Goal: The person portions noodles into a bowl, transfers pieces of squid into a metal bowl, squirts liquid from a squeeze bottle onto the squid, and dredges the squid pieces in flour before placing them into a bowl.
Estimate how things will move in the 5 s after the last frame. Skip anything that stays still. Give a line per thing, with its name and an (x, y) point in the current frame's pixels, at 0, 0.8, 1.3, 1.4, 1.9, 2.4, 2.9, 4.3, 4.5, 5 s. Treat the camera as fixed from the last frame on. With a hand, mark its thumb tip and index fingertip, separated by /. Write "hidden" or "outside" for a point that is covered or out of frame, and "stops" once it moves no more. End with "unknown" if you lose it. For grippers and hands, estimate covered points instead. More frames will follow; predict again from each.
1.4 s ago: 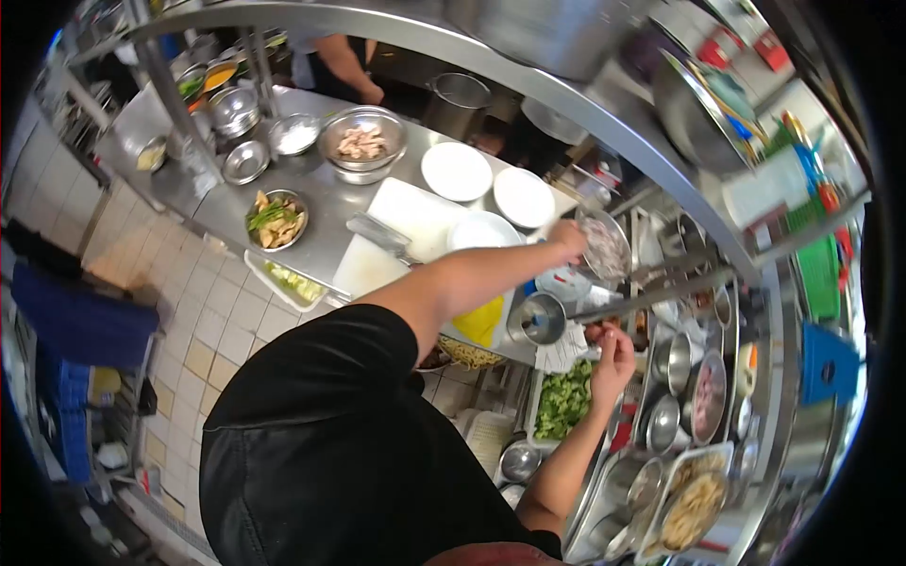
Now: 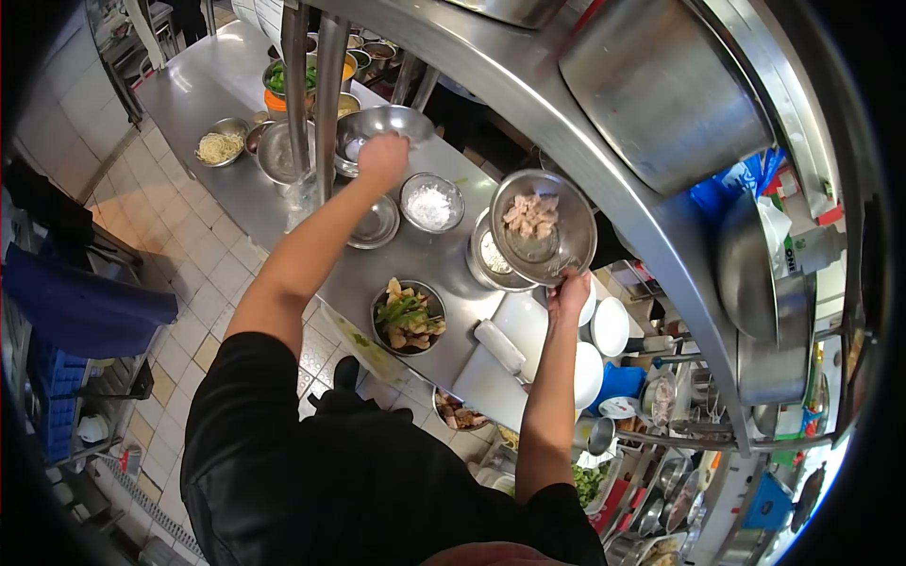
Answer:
round steel squid bowl: (660, 400) (660, 400) (660, 400) (660, 400) (660, 400) (660, 400) (660, 400) (560, 540) outside outside
pile of squid strips: (660, 400) (660, 400) (660, 400) (660, 400) (660, 400) (660, 400) (660, 400) (558, 541) outside outside
small steel bowl: (385, 130) (414, 254) (241, 221) (243, 203) (245, 192) stops
steel strainer bowl: (542, 226) (488, 196) (516, 252) stops
pale meat pieces: (531, 216) (417, 258) (239, 229) (241, 208) (245, 198) stops
left hand: (398, 151)/(397, 152) (391, 293)/(397, 284) (231, 253)/(233, 249) (234, 231)/(237, 225) (227, 250)/(219, 229) (409, 377)/(404, 363) (640, 406)/(633, 403) (558, 529)/(556, 530) (540, 559)/(540, 559) outside
right hand: (564, 270)/(570, 264) (523, 261)/(524, 268) (542, 284)/(532, 289) (548, 298)/(538, 307) (634, 455)/(632, 453) (645, 433)/(645, 425) (650, 435)/(648, 429) outside outside unknown

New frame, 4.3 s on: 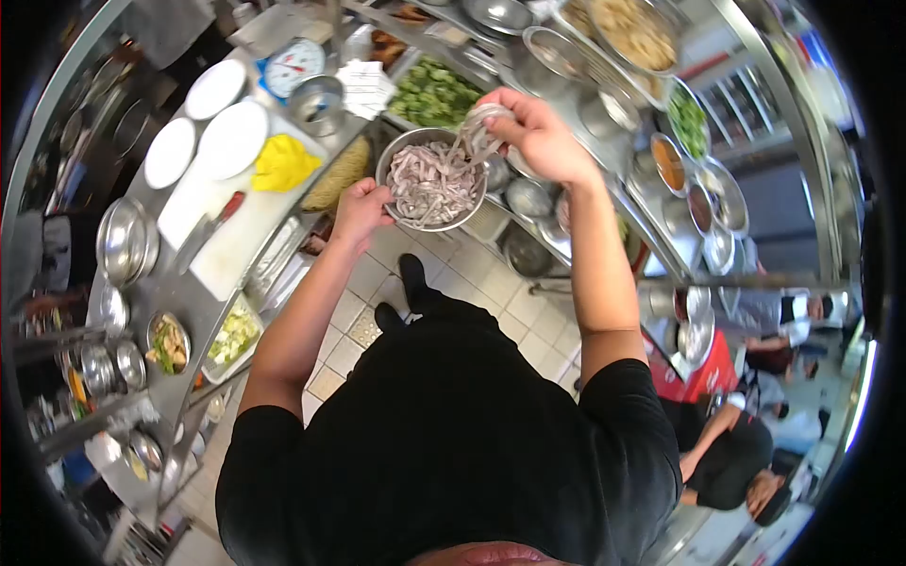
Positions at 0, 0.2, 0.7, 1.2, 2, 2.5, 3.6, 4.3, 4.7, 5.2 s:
round steel squid bowl: (432, 180) (490, 215) (558, 284) (552, 289) (316, 294) (275, 258) (322, 276) (312, 266) (314, 278) (287, 278)
pile of squid strips: (432, 184) (489, 218) (558, 286) (553, 290) (313, 302) hidden (322, 276) (313, 264) (315, 277) (288, 279)
small handful of squid tentacles: (481, 130) (646, 182) (796, 362) (708, 337) hidden hidden hidden hidden hidden hidden
left hand: (388, 192)/(384, 197) (449, 222)/(445, 225) (533, 286)/(533, 286) (526, 303)/(527, 298) (313, 318)/(314, 321) (254, 264)/(246, 261) (323, 309)/(318, 303) (320, 302)/(314, 296) (317, 318)/(314, 316) (284, 317)/(283, 317)
right hand: (487, 121)/(476, 117) (664, 179)/(650, 166) (806, 366)/(806, 354) (696, 332)/(696, 323) (321, 304)/(294, 302) (264, 256)/(260, 247) outside unknown

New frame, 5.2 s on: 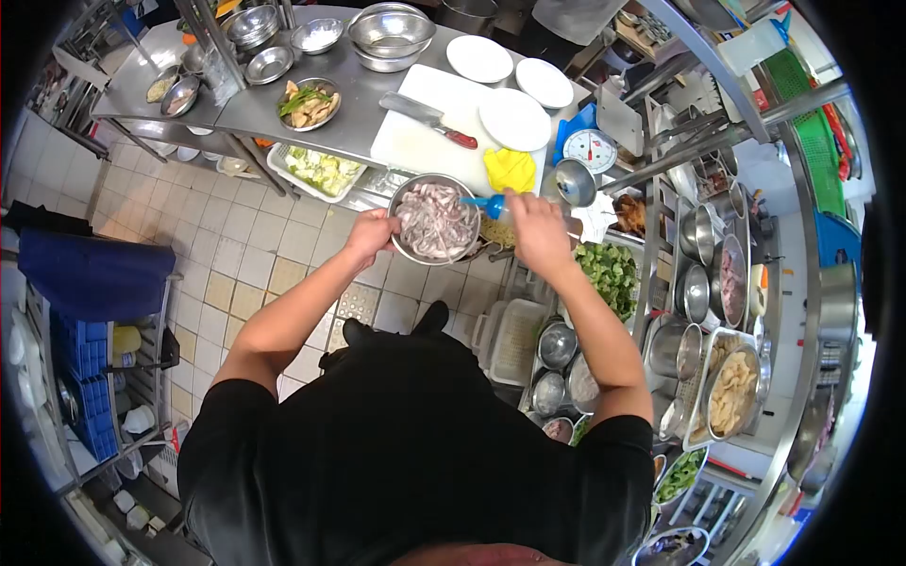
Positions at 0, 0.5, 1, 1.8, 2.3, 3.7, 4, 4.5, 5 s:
round steel squid bowl: (435, 219) (425, 220) (438, 203) (497, 191) (483, 177) (426, 205) (421, 203) (395, 216) (375, 223)
pile of squid strips: (435, 221) (424, 222) (437, 204) (504, 195) (500, 173) (441, 199) (427, 201) (391, 216) (370, 217)
squeeze bottle with blue cap: (532, 214) (541, 178) (554, 214) (751, 63) (759, 46) hidden hidden hidden hidden
left hand: (398, 227)/(399, 226) (392, 225)/(391, 228) (398, 208)/(400, 208) (457, 198)/(457, 193) (454, 196)/(453, 193) (411, 230)/(405, 228) (398, 225)/(396, 225) (370, 228)/(368, 232) (350, 234)/(351, 234)
right hand: (524, 226)/(517, 190) (506, 194)/(489, 167) (534, 223)/(526, 192) (792, 76)/(817, 95) (743, 191)/(745, 194) (732, 193)/(739, 197) (750, 191)/(748, 194) (416, 206)/(411, 196) (368, 230)/(362, 210)

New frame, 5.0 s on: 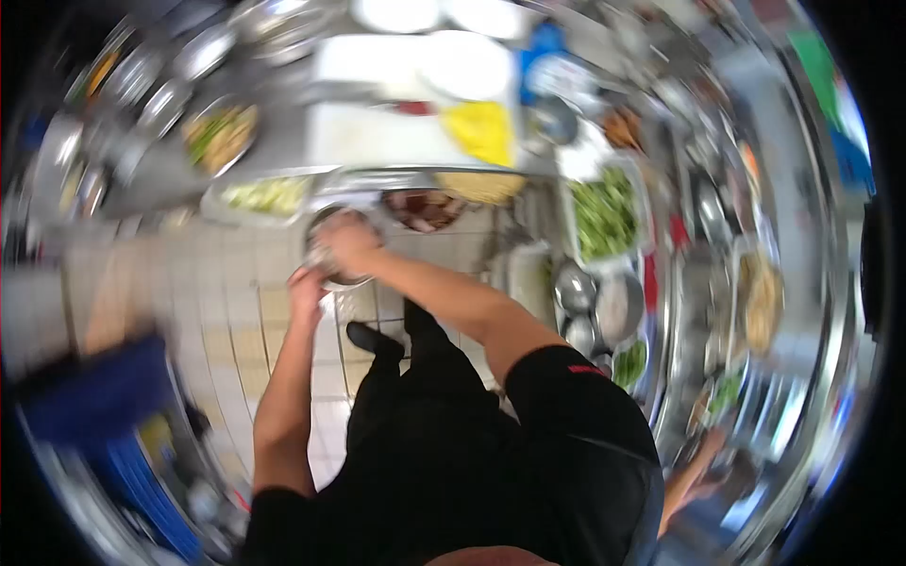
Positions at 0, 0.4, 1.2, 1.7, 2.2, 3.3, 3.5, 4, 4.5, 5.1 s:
round steel squid bowl: (344, 246) (373, 224) (355, 215) (346, 205) (338, 195) (353, 223) (355, 218) (355, 224) (355, 217) (360, 214)
pile of squid strips: (337, 245) (372, 224) (346, 220) (353, 202) (360, 184) (345, 183) (345, 172) (338, 186) (359, 172) (365, 169)
left hand: (322, 271)/(323, 270) (346, 244)/(344, 243) (335, 229)/(337, 234) (370, 154)/(358, 138) (334, 222)/(334, 222) (355, 241)/(357, 245) (357, 239)/(359, 242) (357, 243)/(360, 246) (357, 236)/(360, 237) (361, 235)/(365, 237)
right hand: (339, 257)/(323, 237) (374, 223)/(369, 208) (360, 220)/(337, 212) (381, 160)/(380, 147) (369, 137)/(370, 123) (364, 165)/(374, 142) (371, 167)/(377, 144) (349, 163)/(351, 143) (362, 138)/(365, 117) (379, 154)/(384, 134)

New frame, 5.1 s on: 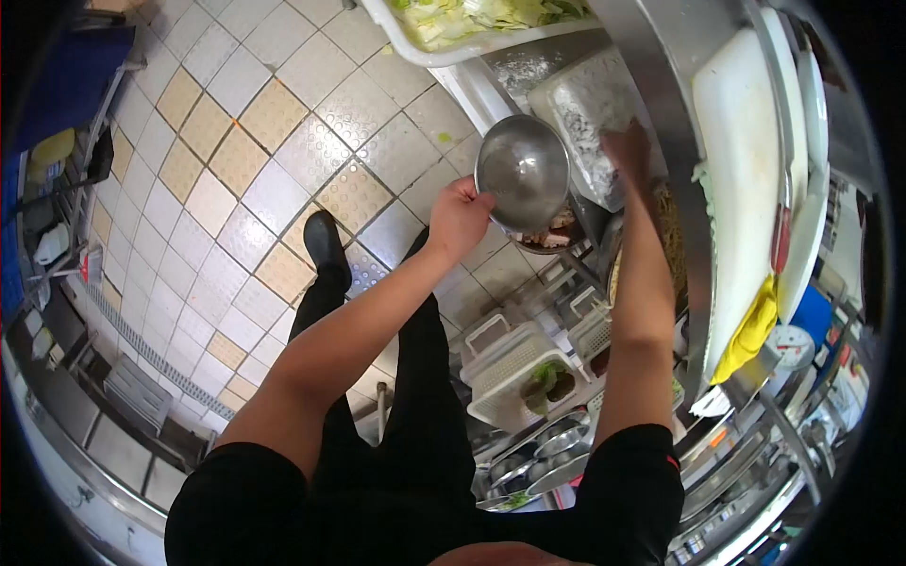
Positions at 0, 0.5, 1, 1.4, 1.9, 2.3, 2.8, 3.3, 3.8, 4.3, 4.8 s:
round steel squid bowl: (522, 173) (512, 185) (498, 181) (501, 188) (529, 189) (503, 186) (500, 181) (480, 193) (506, 184) (502, 185) (507, 175)
pile of squid strips: (595, 134) (621, 132) (610, 108) (610, 125) (589, 150) (598, 126) (609, 136) (607, 128) (602, 123) (606, 106) (600, 120)
left hand: (489, 198)/(490, 207) (473, 202)/(463, 210) (464, 205)/(462, 212) (466, 209)/(472, 208) (490, 208)/(495, 208) (469, 207)/(470, 210) (463, 202)/(462, 210) (448, 212)/(448, 215) (469, 203)/(463, 211) (468, 204)/(461, 212) (468, 190)/(463, 200)
right hand: (604, 130)/(629, 119) (656, 133)/(680, 133) (635, 87)/(642, 83) (614, 87)/(618, 80) (606, 132)/(616, 127) (616, 129)/(627, 124) (642, 119)/(656, 113) (604, 107)/(617, 95) (666, 150)/(681, 145) (590, 116)/(604, 110) (596, 116)/(605, 109)

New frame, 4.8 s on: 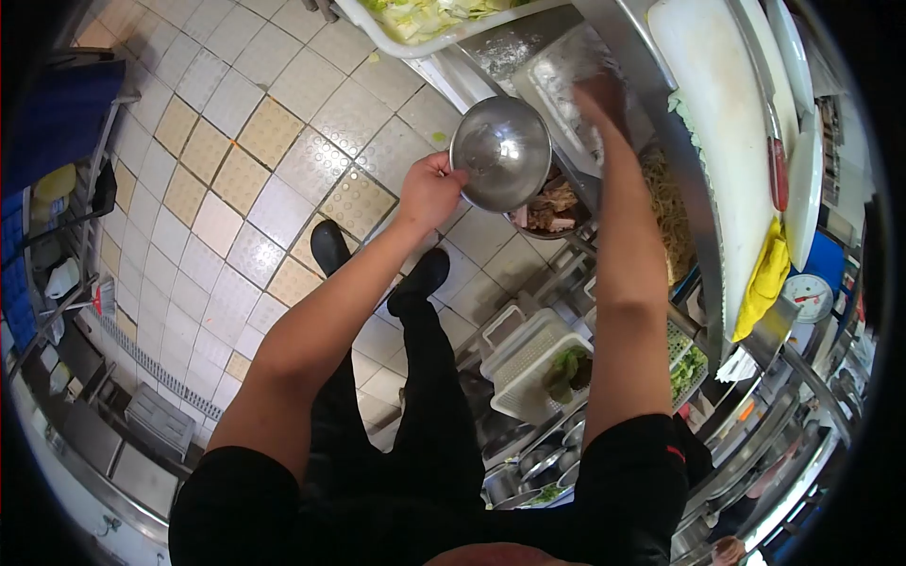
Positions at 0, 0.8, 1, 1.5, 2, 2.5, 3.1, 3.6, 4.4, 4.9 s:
round steel squid bowl: (500, 154) (499, 138) (496, 138) (460, 159) (414, 165) (406, 153) (410, 148) (398, 151) (416, 139) (422, 137)
pile of squid strips: (585, 92) (597, 106) (594, 109) (591, 212) (485, 202) (381, 163) (362, 163) (356, 178) (403, 142) (389, 158)
left hand: (464, 173)/(459, 183) (471, 157)/(474, 159) (468, 157)/(469, 161) (426, 180)/(430, 181) (379, 192)/(386, 185) (379, 180)/(384, 173) (378, 173)/(384, 170) (368, 175)/(374, 176) (384, 165)/(388, 162) (393, 167)/(397, 166)
right hand: (580, 89)/(589, 83) (625, 94)/(628, 92) (618, 113)/(613, 110) (600, 235)/(648, 191) (532, 230)/(562, 166) (425, 171)/(414, 132) (453, 159)/(438, 125) (423, 200)/(418, 163) (472, 153)/(464, 109) (436, 160)/(421, 117)

